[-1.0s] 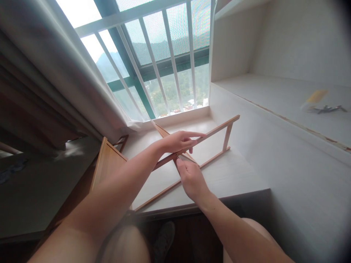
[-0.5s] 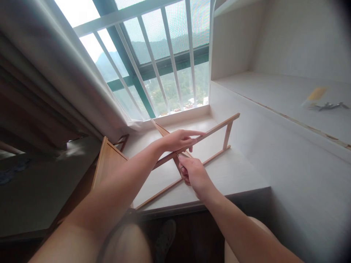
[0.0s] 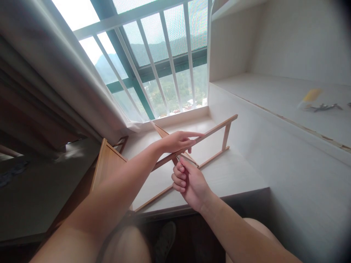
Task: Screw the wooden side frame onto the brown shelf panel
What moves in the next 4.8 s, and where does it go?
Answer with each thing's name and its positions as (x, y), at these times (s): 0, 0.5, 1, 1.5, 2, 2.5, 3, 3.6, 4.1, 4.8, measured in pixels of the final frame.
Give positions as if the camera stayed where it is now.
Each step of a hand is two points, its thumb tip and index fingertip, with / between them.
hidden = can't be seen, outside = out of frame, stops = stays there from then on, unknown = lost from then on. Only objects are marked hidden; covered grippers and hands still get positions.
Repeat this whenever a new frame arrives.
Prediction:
right hand: (181, 158)/(183, 171) (178, 160)/(185, 174) (178, 161)/(187, 175) (180, 159)/(185, 171) (179, 158)/(186, 172) (176, 157)/(185, 170) (176, 159)/(184, 174) (178, 158)/(184, 170) (180, 156)/(183, 170) (181, 160)/(185, 179)

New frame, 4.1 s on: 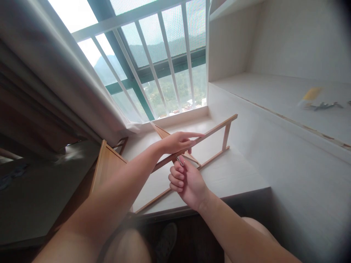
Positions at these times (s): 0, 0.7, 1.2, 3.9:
wooden side frame: (177, 153) (177, 153) (176, 154) (146, 184)
brown shelf panel: (170, 144) (170, 144) (170, 143) (160, 167)
left hand: (197, 144)/(204, 136) (197, 143)/(204, 136) (196, 144)/(204, 135) (180, 218)/(191, 219)
right hand: (180, 157)/(183, 171) (181, 160)/(186, 180) (184, 158)/(181, 178) unknown

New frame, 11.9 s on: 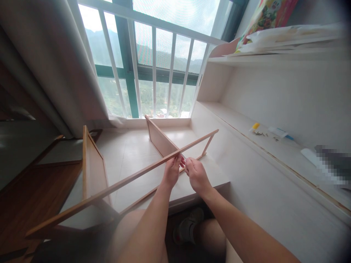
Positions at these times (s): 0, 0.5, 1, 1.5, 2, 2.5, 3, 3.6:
left hand: (181, 155)/(183, 161) (181, 155)/(184, 161) (181, 155)/(184, 161) (180, 158)/(183, 159) (170, 156)/(167, 153) (175, 157)/(169, 153) (178, 171)/(178, 166) (177, 176)/(172, 168)
right hand: (188, 159)/(187, 170) (189, 159)/(185, 169) (190, 156)/(188, 172) (195, 161)/(190, 169) (179, 166)/(173, 161) (181, 168)/(175, 163) (181, 173)/(175, 168) (187, 174)/(180, 169)

